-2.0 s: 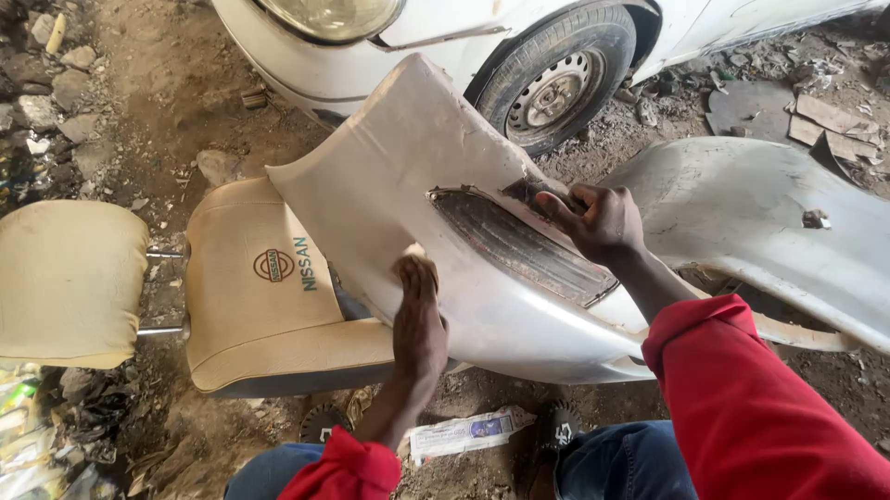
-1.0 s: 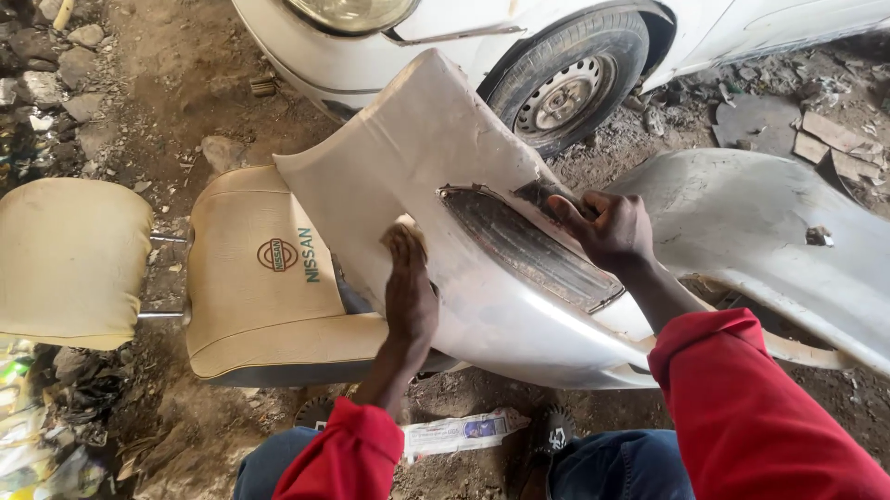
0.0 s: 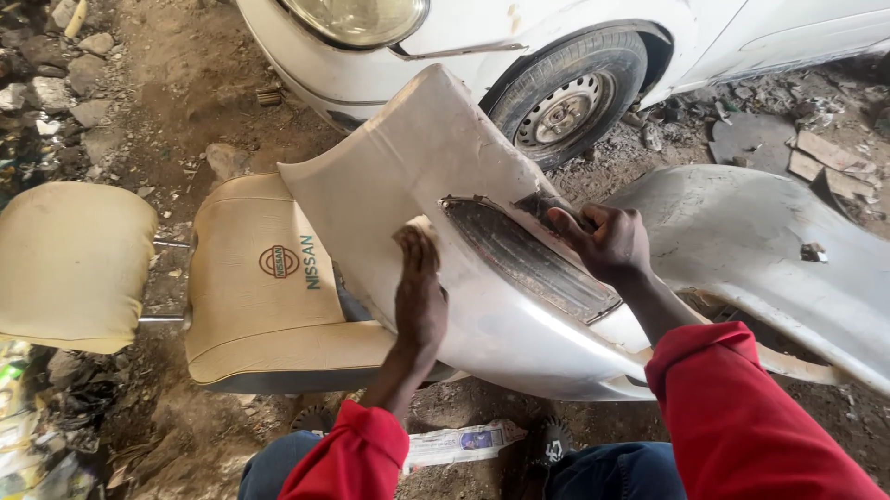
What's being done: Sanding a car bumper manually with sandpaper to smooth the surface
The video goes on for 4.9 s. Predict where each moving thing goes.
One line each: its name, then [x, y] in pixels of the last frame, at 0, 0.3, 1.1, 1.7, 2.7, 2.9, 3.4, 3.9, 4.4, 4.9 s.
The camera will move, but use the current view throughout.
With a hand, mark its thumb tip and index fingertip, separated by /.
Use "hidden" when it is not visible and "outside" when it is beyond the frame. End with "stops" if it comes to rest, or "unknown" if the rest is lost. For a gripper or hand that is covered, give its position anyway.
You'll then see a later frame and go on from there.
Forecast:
folded piece of sandpaper: [419, 231] [447, 266] [426, 244] [442, 256] [448, 256] [421, 226] [413, 227] [424, 233] [410, 229] [402, 237]
left hand: [435, 288]/[426, 238] [458, 328]/[455, 274] [443, 296]/[436, 249] [458, 316]/[451, 263] [461, 316]/[457, 266] [436, 278]/[430, 233] [429, 278]/[421, 234] [437, 283]/[430, 238] [427, 274]/[418, 236] [423, 281]/[411, 240]

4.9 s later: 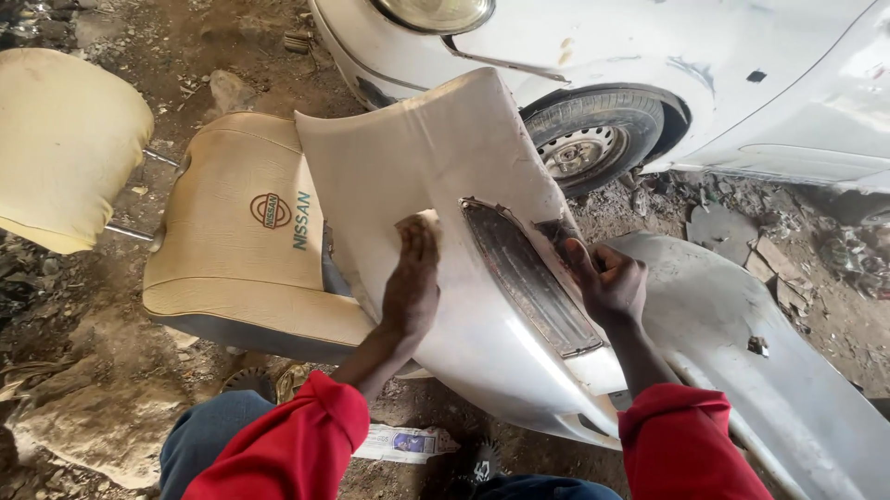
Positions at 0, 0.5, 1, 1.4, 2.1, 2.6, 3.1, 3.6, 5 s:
folded piece of sandpaper: [420, 225] [418, 230] [420, 231] [436, 255] [413, 236] [454, 239] [460, 237] [478, 252] [475, 256]
left hand: [427, 275]/[429, 231] [421, 283]/[423, 236] [423, 284]/[426, 238] [433, 316]/[442, 261] [420, 287]/[422, 241] [459, 291]/[465, 241] [461, 287]/[470, 242] [478, 299]/[482, 262] [469, 302]/[480, 264]

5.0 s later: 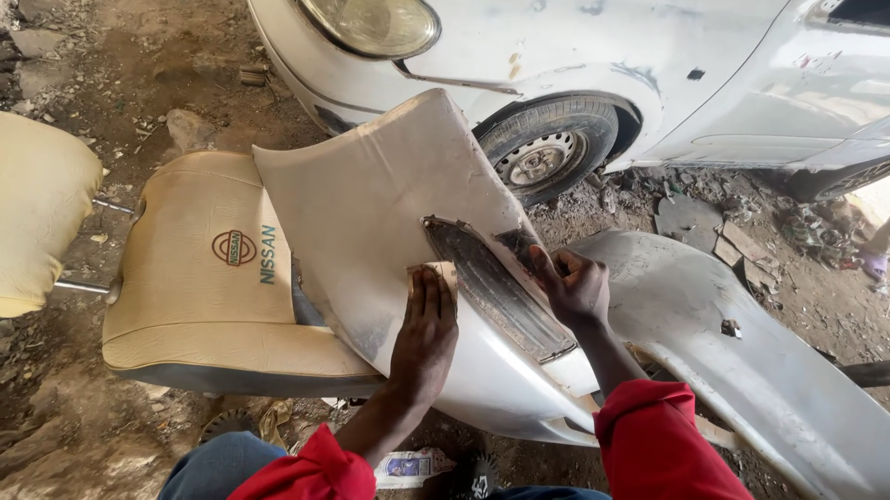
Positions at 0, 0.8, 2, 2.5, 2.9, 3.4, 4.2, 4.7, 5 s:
folded piece of sandpaper: [437, 275] [415, 239] [437, 286] [439, 280] [419, 247] [421, 243] [450, 283] [450, 289] [426, 244]
left hand: [436, 321]/[441, 283] [421, 286]/[425, 244] [439, 329]/[444, 293] [438, 326]/[443, 288] [427, 292]/[426, 253] [428, 289]/[427, 251] [448, 324]/[456, 289] [444, 333]/[456, 296] [426, 288]/[433, 249]

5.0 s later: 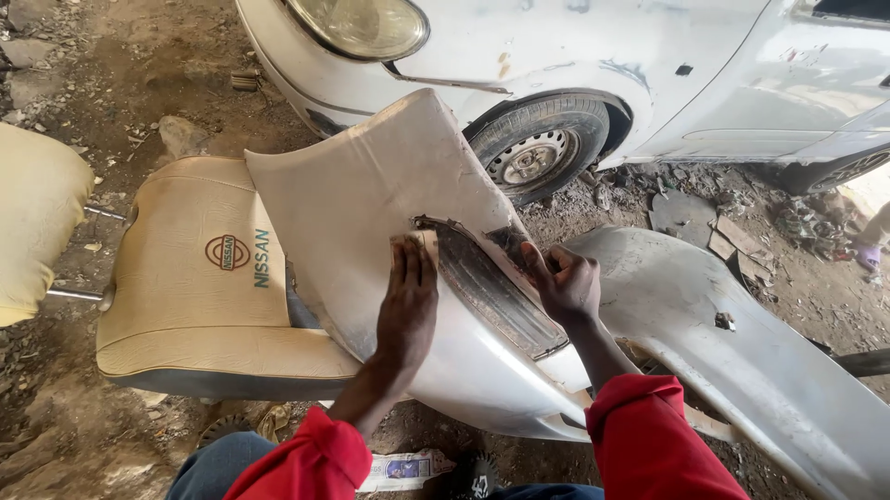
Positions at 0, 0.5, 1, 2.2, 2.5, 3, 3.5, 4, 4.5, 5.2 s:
folded piece of sandpaper: [417, 244] [400, 239] [406, 254] [405, 256] [401, 242] [399, 249] [366, 275] [348, 264] [378, 281] [374, 273]
left hand: [419, 287]/[424, 249] [404, 292]/[406, 249] [411, 298]/[414, 259] [413, 301]/[415, 259] [401, 284]/[408, 246] [398, 297]/[408, 253] [363, 284]/[364, 260] [343, 291]/[354, 280] [373, 315]/[380, 295] [372, 319]/[373, 277]

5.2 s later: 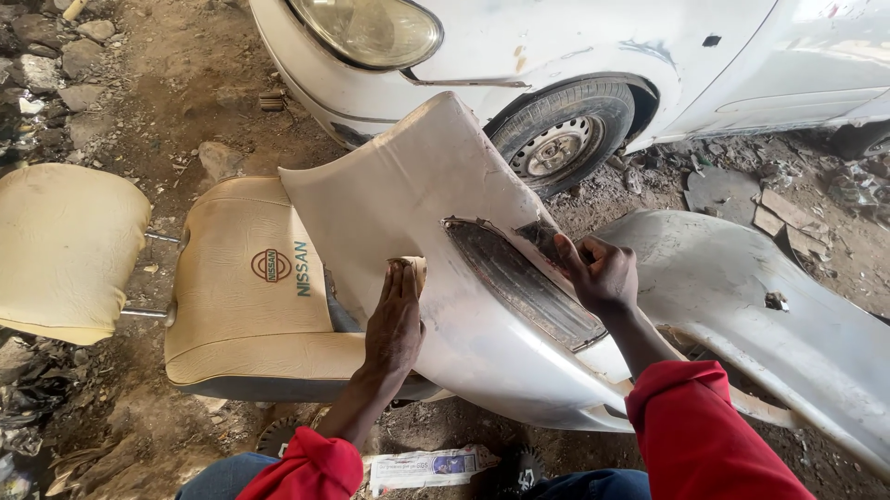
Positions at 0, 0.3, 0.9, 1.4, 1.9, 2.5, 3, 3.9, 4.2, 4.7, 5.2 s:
left hand: [411, 315]/[409, 275] [405, 311]/[411, 268] [408, 310]/[416, 278] [427, 295]/[413, 280] [410, 313]/[413, 279] [417, 325]/[422, 310] [423, 318]/[417, 297] [408, 312]/[414, 275] [406, 305]/[420, 281] [409, 303]/[416, 287] [410, 298]/[422, 279]

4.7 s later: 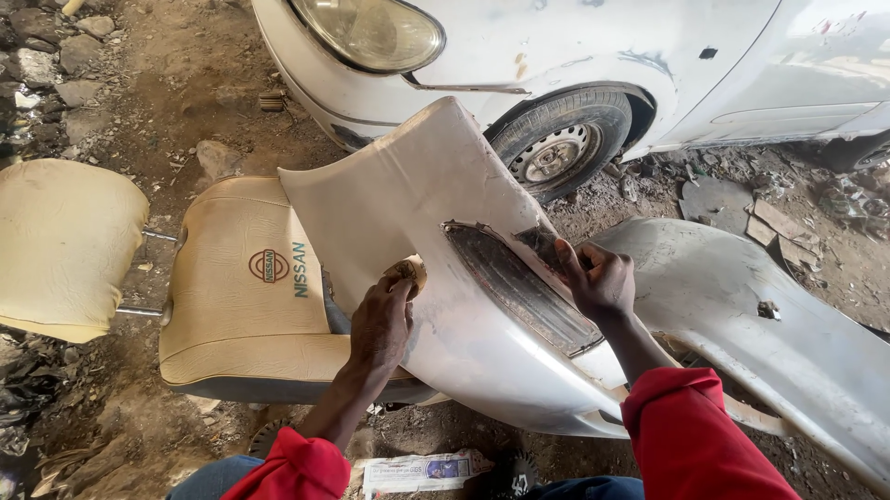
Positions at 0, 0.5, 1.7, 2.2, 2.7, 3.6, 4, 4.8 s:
folded piece of sandpaper: [407, 274] [406, 272] [394, 313] [376, 302] [358, 294] [366, 303] [362, 304] [377, 328]
left hand: [405, 308]/[412, 291] [406, 303]/[419, 284] [406, 349]/[403, 313] [389, 342]/[388, 315] [367, 321]/[368, 303] [378, 339]/[374, 308] [375, 341]/[372, 315] [382, 359]/[388, 330]

